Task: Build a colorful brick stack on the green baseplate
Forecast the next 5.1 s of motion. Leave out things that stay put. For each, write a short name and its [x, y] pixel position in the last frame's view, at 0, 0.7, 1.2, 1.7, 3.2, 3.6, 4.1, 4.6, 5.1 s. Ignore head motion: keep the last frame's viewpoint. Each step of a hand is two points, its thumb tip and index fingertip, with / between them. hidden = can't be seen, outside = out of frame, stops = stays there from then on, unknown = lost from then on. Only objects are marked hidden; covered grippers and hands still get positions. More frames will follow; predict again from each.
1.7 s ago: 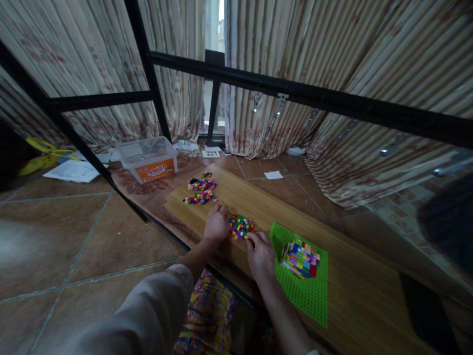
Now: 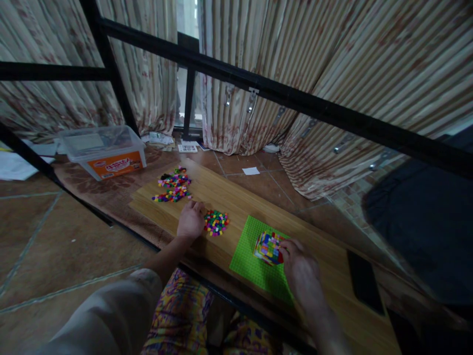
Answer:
small orange-yellow brick: [280, 246] [280, 247] [293, 245] [280, 245] [278, 245] [279, 245] [278, 246] hidden hidden
right hand: [282, 248]/[277, 248] [282, 250]/[279, 247] [294, 250]/[292, 248] [283, 248]/[279, 248] [283, 248]/[278, 252] [284, 250]/[280, 251] [281, 250]/[277, 253] [289, 248]/[291, 241] [283, 245]/[284, 237]

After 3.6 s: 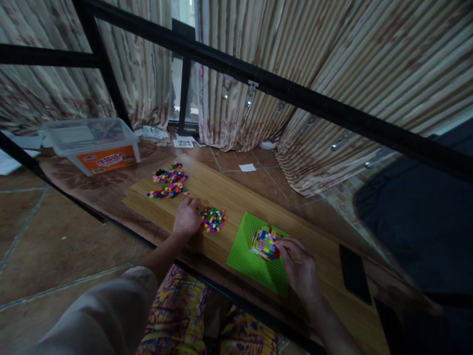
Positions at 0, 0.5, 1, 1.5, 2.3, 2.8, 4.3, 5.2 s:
small blue brick: hidden hidden hidden hidden hidden hidden [221, 229] [262, 240]
right hand: [280, 246]/[276, 246] [277, 246]/[273, 249] [285, 244]/[287, 236] [279, 240]/[280, 233] [292, 249]/[290, 241] [284, 245]/[285, 240] [224, 231]/[221, 233] [266, 243]/[261, 238]

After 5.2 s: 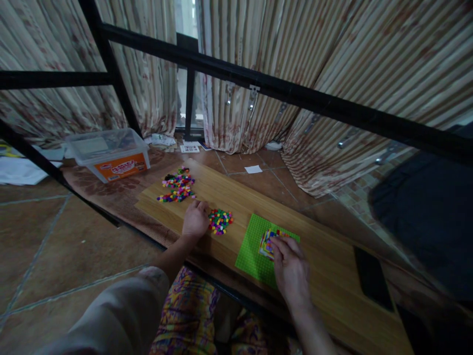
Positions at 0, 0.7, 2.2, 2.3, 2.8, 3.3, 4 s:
right hand: [275, 244]/[269, 239] [272, 245]/[272, 243] [274, 248]/[268, 243] [274, 248]/[268, 243] [274, 250]/[268, 242] [274, 250]/[267, 242] [235, 257]/[232, 252]

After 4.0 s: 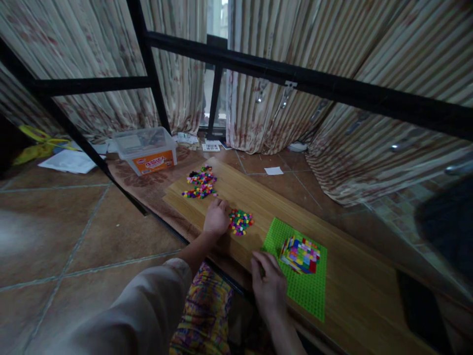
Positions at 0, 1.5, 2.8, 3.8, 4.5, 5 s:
small purple brick: hidden [245, 234] [245, 234] [245, 234] [249, 241] [253, 248]
right hand: [256, 260]/[251, 253] [306, 257]/[301, 252] [302, 256]/[298, 253] [253, 253]/[249, 251] [245, 234]/[244, 232] [256, 250]/[251, 248]

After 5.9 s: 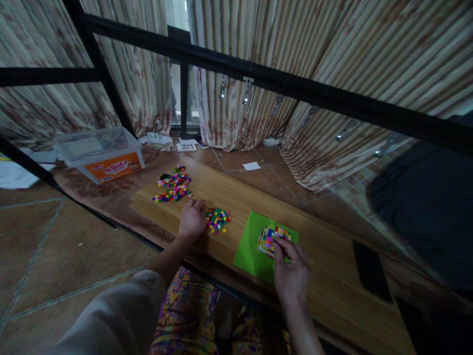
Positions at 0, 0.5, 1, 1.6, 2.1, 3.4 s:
right hand: [276, 245]/[275, 241] [278, 247]/[278, 241] [278, 246]/[276, 242] [278, 246]/[274, 241] [259, 261]/[255, 256] [228, 229]/[223, 227]

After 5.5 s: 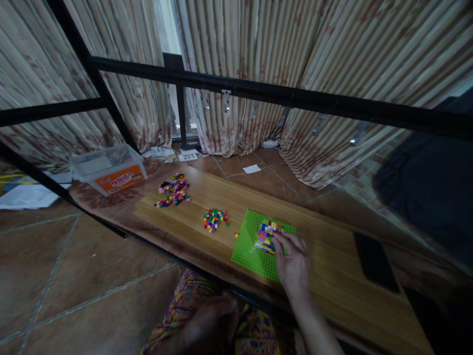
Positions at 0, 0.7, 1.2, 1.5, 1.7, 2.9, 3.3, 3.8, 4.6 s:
small green brick: [273, 235] [275, 237] [271, 235] [271, 236] [272, 235] [246, 273] [231, 243] [222, 233] hidden
left hand: [237, 307]/[229, 322] [235, 310]/[234, 323] [235, 314]/[233, 326] [236, 312]/[234, 326] [240, 304]/[237, 318] [246, 271]/[249, 284] [204, 243]/[205, 233] [212, 234]/[212, 227] [198, 213]/[202, 208]
right hand: [275, 239]/[269, 234] [277, 244]/[275, 238] [275, 244]/[271, 238] [274, 244]/[269, 237] [275, 243]/[270, 236] [249, 278]/[246, 275] [233, 244]/[230, 244] [234, 237]/[233, 232] [229, 225]/[225, 225]

